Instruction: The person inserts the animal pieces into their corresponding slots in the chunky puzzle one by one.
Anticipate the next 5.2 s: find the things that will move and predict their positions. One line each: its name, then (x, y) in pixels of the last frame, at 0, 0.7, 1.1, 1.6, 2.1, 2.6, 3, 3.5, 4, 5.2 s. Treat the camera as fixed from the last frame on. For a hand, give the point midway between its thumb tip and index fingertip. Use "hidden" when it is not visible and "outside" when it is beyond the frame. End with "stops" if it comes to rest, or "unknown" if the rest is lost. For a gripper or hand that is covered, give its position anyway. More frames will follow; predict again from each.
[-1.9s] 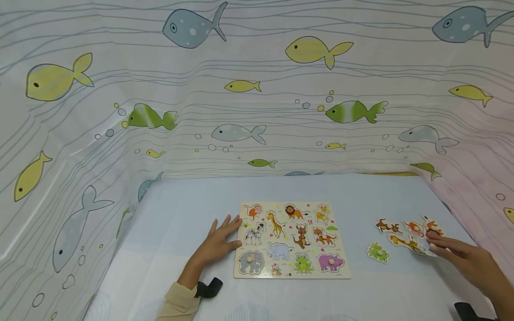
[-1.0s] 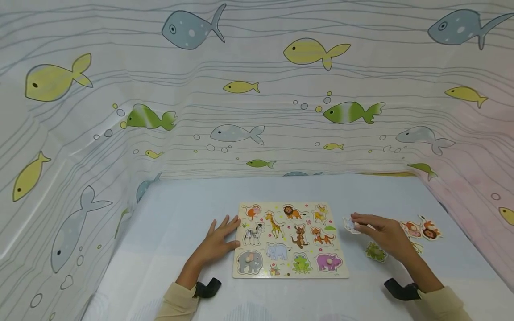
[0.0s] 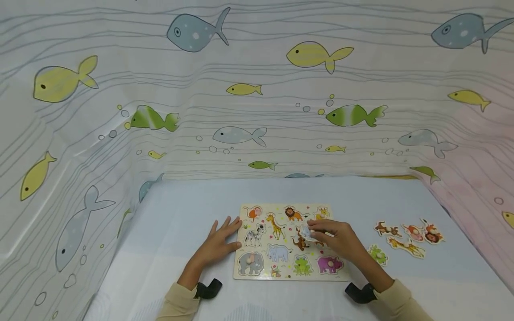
light blue animal puzzle piece: (308, 233) (287, 240) (277, 247) (275, 248) (274, 249) (275, 251) (275, 252) (274, 252) (274, 252) (278, 254)
right hand: (306, 234) (284, 243) (275, 247) (271, 249) (270, 251) (269, 253) (269, 253) (269, 254) (269, 254) (302, 242)

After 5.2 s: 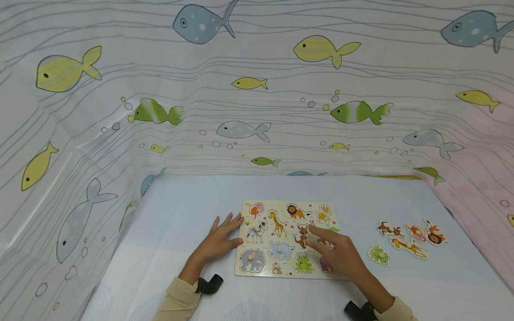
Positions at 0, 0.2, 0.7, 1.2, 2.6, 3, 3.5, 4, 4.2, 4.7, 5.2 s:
green frog puzzle piece: (379, 255) (379, 255) (379, 255) (378, 254) (370, 251) (354, 252) (331, 254) (315, 258) (310, 259) (305, 261) (303, 262)
right hand: (305, 239) (326, 236) (372, 241) (378, 248) (369, 250) (352, 250) (328, 250) (312, 254) (307, 255) (301, 258) (298, 259)

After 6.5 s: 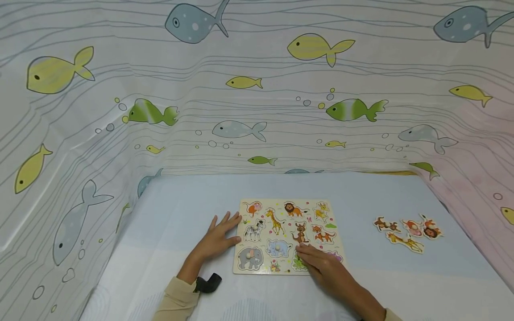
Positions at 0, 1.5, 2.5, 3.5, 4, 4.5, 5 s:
yellow giraffe puzzle piece: (406, 242) (406, 242) (401, 240) (399, 241) (397, 235) (366, 228) (342, 223)
right hand: (296, 260) (404, 230) (399, 237) (398, 240) (394, 238) (360, 229) (336, 225)

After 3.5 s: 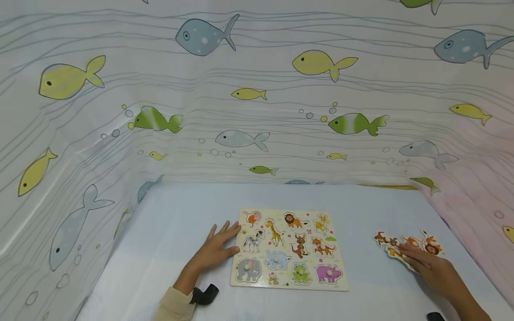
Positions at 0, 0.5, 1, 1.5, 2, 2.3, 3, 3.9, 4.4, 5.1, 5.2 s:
yellow giraffe puzzle piece: (399, 256) (397, 250) (366, 242) (342, 236) (322, 230) (305, 227) (278, 229) (275, 233) stops
right hand: (399, 255) (394, 253) (360, 242) (336, 237) (318, 232) (300, 230) (270, 219) (266, 224) stops

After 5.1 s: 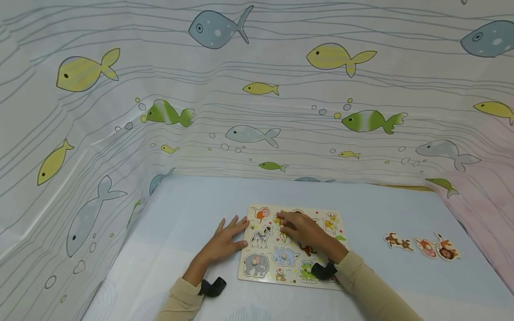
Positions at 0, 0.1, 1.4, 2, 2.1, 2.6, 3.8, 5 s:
orange lion puzzle piece: (447, 250) (447, 250) (447, 250) (447, 250) (447, 250) (447, 250) (447, 250) (420, 232)
right hand: (274, 223) (274, 223) (351, 221) (431, 228) (439, 230) (452, 239) (444, 248) (417, 229)

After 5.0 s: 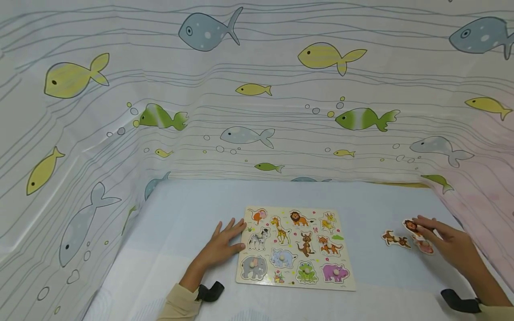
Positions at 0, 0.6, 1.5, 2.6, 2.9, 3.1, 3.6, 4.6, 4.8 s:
orange lion puzzle piece: (415, 228) (376, 217) (329, 213) (301, 214) (301, 214) (301, 213) (299, 215) stops
right hand: (413, 225) (374, 216) (326, 212) (296, 212) (296, 212) (297, 212) (293, 216) (292, 219) (292, 220)

